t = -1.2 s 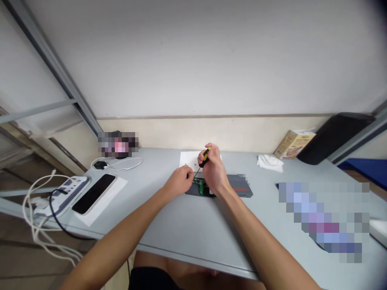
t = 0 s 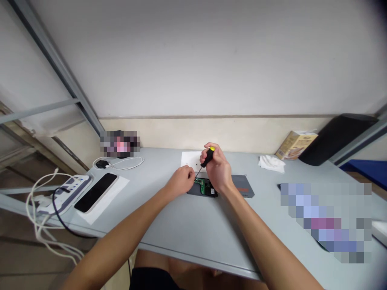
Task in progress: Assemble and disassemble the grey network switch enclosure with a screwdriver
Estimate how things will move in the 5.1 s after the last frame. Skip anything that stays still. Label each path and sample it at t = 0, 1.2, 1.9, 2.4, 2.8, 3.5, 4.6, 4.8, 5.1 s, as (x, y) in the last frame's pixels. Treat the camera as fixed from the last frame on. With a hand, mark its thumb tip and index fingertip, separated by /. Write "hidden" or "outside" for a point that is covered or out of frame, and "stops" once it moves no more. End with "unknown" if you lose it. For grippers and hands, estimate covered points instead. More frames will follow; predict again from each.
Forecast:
right hand: (213, 144)/(207, 148) (212, 143)/(206, 148) (212, 143)/(204, 148) (210, 144)/(204, 150) (217, 142)/(206, 146) (216, 142)/(205, 147) (203, 149)/(202, 149) (210, 146)/(203, 144) (203, 150)/(203, 148)

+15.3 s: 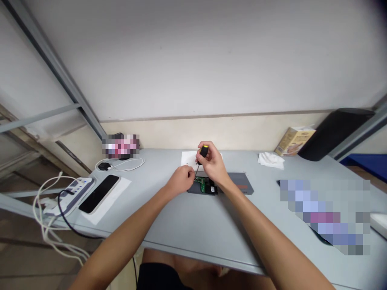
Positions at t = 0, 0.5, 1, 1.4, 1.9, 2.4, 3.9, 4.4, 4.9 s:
black and yellow screwdriver: (201, 158) (204, 161) (209, 160) stops
right hand: (195, 155)/(199, 148) (199, 158)/(202, 152) (204, 154)/(209, 150) (204, 154)/(202, 147) (205, 155)/(204, 151) (208, 153)/(206, 148) (211, 152)/(213, 149) (209, 153)/(211, 149) (209, 152)/(208, 147)

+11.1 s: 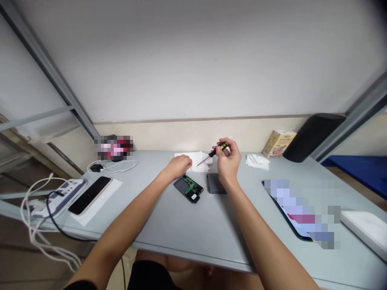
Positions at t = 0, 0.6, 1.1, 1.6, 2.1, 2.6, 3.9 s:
black and yellow screwdriver: (213, 153) (213, 153) (213, 153) (226, 154) hidden hidden (228, 211)
green circuit board: (192, 189) (192, 189) (192, 189) (192, 189) (193, 188) (198, 189) (200, 212)
left hand: (188, 165)/(190, 168) (186, 165)/(190, 167) (193, 164)/(196, 167) (192, 171)/(195, 166) (182, 196)/(184, 185) (182, 195)/(178, 189) (191, 206)/(187, 201)
right hand: (217, 148)/(220, 142) (218, 148)/(221, 142) (218, 147)/(222, 142) (237, 141)/(238, 138) (191, 190)/(191, 183) (198, 197)/(196, 186) (206, 205)/(203, 194)

